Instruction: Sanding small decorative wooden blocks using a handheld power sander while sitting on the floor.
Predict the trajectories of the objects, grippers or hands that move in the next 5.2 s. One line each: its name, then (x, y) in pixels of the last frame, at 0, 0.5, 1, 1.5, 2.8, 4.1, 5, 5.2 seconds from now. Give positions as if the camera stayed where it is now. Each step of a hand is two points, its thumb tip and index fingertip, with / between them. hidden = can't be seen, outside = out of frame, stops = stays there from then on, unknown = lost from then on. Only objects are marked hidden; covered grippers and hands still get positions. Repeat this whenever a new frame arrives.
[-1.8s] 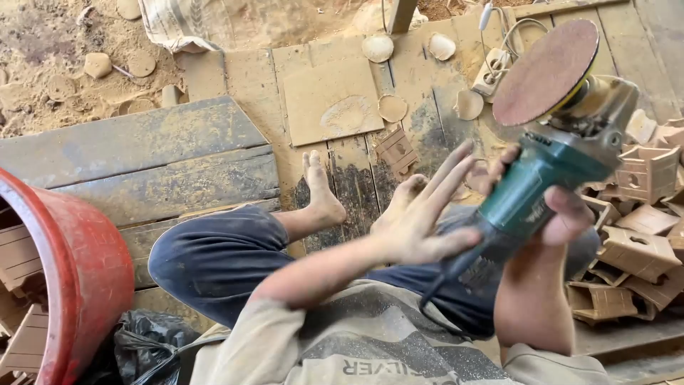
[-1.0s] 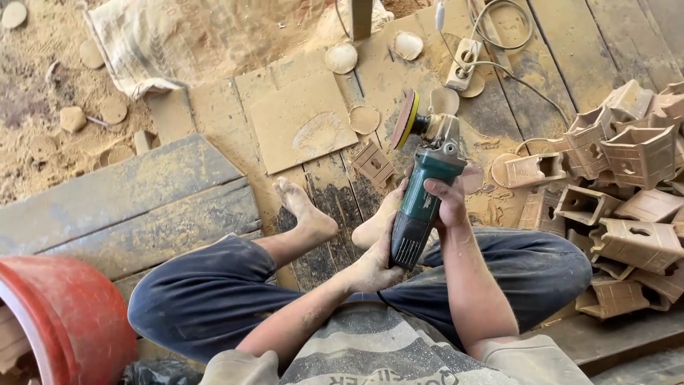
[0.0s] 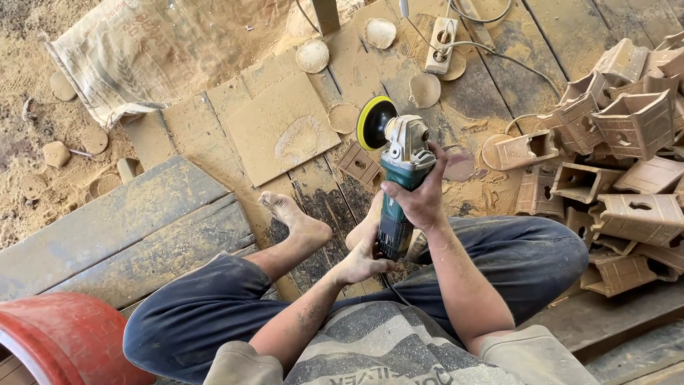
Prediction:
green handheld power sander: (401, 184) (401, 192) (386, 193) (379, 206) (379, 219) (371, 210) stops
maroon sandpaper disc: (373, 126) (374, 126) (407, 138) (399, 152) (394, 154) (368, 161) (381, 182) (357, 164)
left hand: (396, 271)/(392, 218) (407, 269)/(400, 231) (360, 213)/(354, 202) (331, 175)/(339, 175) (346, 167)/(370, 171) (351, 165)/(357, 166) (367, 196)/(361, 194) (337, 167)/(331, 157)
right hand: (378, 185)/(423, 140) (401, 182)/(388, 161) (373, 193)/(374, 174) (363, 210)/(366, 186) (364, 204)/(374, 170) (352, 215)/(369, 180) (354, 205)/(373, 172) (350, 212)/(369, 178)

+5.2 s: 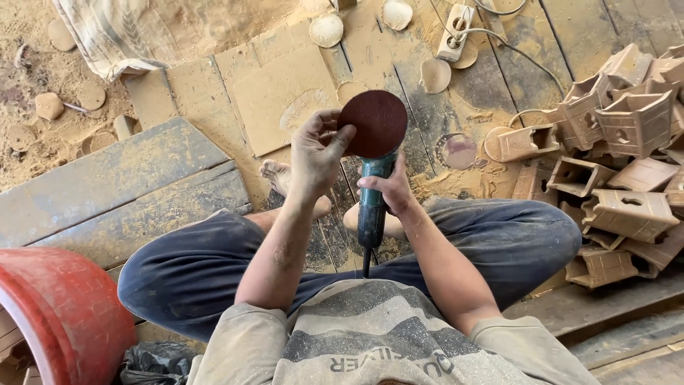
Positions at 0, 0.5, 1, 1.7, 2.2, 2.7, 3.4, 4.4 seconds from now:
green handheld power sander: (374, 176) (376, 178) (374, 178) (373, 176) (369, 198) (374, 193) (384, 186) (416, 164)
maroon sandpaper disc: (372, 124) (376, 129) (370, 129) (368, 129) (369, 117) hidden hidden (404, 93)
left hand: (352, 126)/(346, 115) (359, 132)/(352, 124) (354, 130)/(345, 121) (355, 133)/(344, 119) (432, 182)/(414, 113) (414, 161)/(383, 140) (331, 97)/(350, 131) (396, 233)/(378, 182)
right hand: (356, 179)/(377, 149) (357, 178)/(379, 145) (358, 180)/(380, 148) (354, 179)/(378, 150) (358, 180)/(357, 157) (374, 188)/(375, 163) (372, 197)/(390, 141) (414, 146)/(410, 131)

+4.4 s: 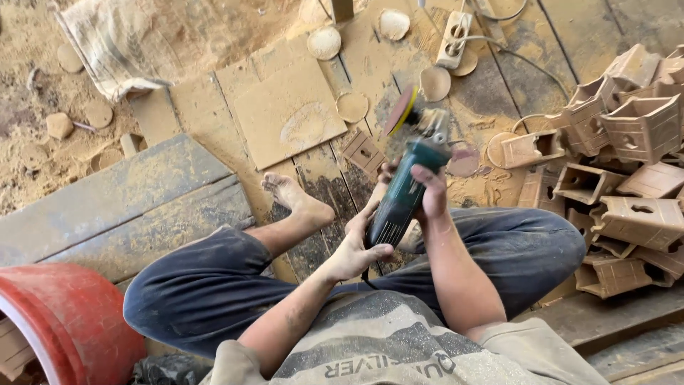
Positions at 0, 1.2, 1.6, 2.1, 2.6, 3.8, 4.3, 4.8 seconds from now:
green handheld power sander: (414, 180) (419, 170) (431, 182) (379, 217) (370, 236) (369, 226) (364, 224) (369, 219)
hollow carved wooden block: (364, 154) (364, 154) (337, 164) (297, 206) (309, 195) stops
left hand: (395, 250)/(377, 198) (365, 155)/(342, 132) (342, 186)/(335, 180) (308, 222)/(302, 207) (311, 193)/(316, 179) (315, 168)/(317, 176) (319, 166)/(316, 178) (322, 166)/(318, 176)
right hand: (411, 163)/(407, 147) (416, 152)/(429, 135) (411, 165)/(452, 134) (358, 221)/(376, 167) (356, 242)/(363, 190) (352, 232)/(361, 188) (352, 230)/(358, 191) (356, 226)/(364, 188)

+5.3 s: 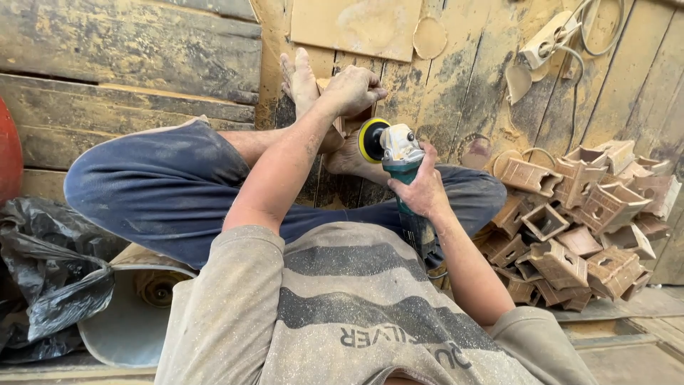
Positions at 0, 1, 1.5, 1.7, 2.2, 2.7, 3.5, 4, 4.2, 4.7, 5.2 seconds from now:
green handheld power sander: (406, 180) (413, 179) (421, 195) (411, 195) (396, 187) (395, 187) (397, 185) (400, 184) (423, 191) (424, 194) (421, 187)
hollow carved wooden block: (357, 110) (354, 110) (355, 107) (353, 106) (344, 104) (344, 104) (343, 104) (343, 101) (356, 105) (344, 92) (344, 102)
left hand: (387, 92)/(373, 100) (385, 95)/(380, 100) (385, 90)/(368, 98) (382, 82)/(370, 91) (383, 81)/(371, 92) (386, 83)/(372, 92) (384, 84)/(373, 94) (385, 82)/(373, 93) (366, 98)/(373, 95) (329, 104)/(331, 75) (333, 115)/(334, 90)
right hand: (390, 180)/(419, 144) (394, 174)/(426, 142) (407, 194)/(438, 162) (395, 194)/(423, 159) (382, 189)/(405, 153) (381, 189)/(406, 154) (383, 188)/(409, 155) (384, 186)/(411, 154) (405, 191)/(439, 161) (410, 193)/(443, 165) (405, 185)/(439, 153)

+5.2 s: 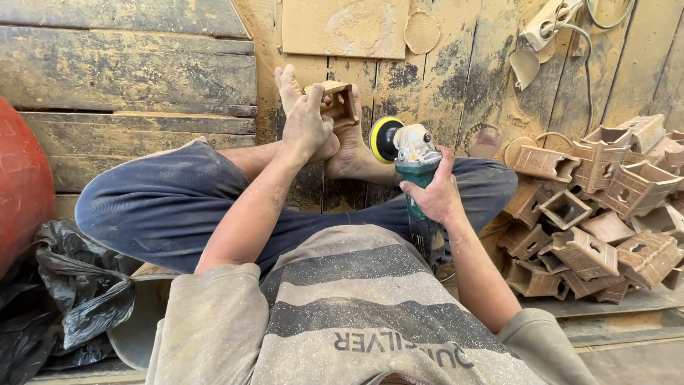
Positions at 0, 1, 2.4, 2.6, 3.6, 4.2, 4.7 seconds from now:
green handheld power sander: (418, 182) (402, 173) (404, 173) (400, 175) (407, 171) (408, 184) (391, 179)
left hand: (326, 118)/(324, 93) (366, 90)/(356, 100) (371, 90)/(359, 101) (373, 90)/(360, 99) (371, 91)/(364, 98) (370, 82)/(357, 91) (369, 79)/(357, 89)
right hand: (401, 181)/(434, 145) (388, 176)/(411, 139) (389, 174)/(418, 140) (387, 175)/(411, 141) (391, 172)/(420, 136) (393, 191)/(419, 155) (377, 184)/(397, 146)

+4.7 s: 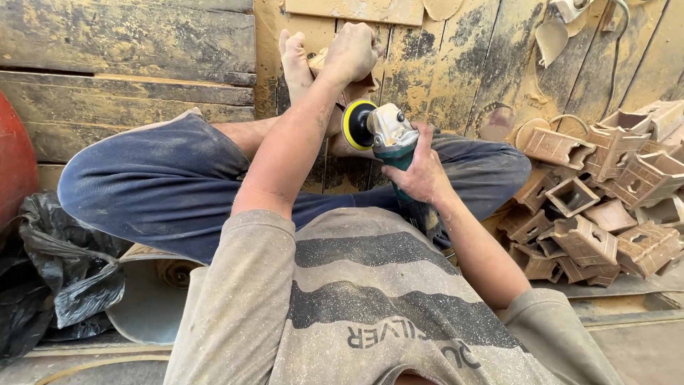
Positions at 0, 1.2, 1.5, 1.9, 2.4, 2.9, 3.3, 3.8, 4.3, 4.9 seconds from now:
green handheld power sander: (401, 164) (399, 161) (400, 162) (456, 167) (472, 136) (457, 139) (448, 164) (433, 185) (430, 182) (425, 193)
maroon sandpaper disc: hidden hidden hidden hidden hidden (470, 70) (496, 100) (469, 130) stops
hollow carved wooden block: (346, 75) (344, 75) (345, 76) (349, 90) stops
left hand: (381, 48)/(368, 59) (384, 51)/(370, 61) (383, 50)/(369, 61) (362, 20)/(348, 3) (435, 203)/(432, 166) (438, 208)/(422, 150) (418, 178)/(411, 170) (389, 126)/(418, 103) (400, 140)/(431, 127) (391, 135)/(423, 144)
right hand: (386, 168)/(410, 127) (384, 165)/(409, 126) (385, 166)/(412, 128) (441, 158)/(480, 120) (460, 118)/(521, 89) (433, 131)/(461, 97) (402, 157)/(459, 111) (399, 180)/(436, 144) (409, 182)/(438, 130) (408, 171)/(439, 131)

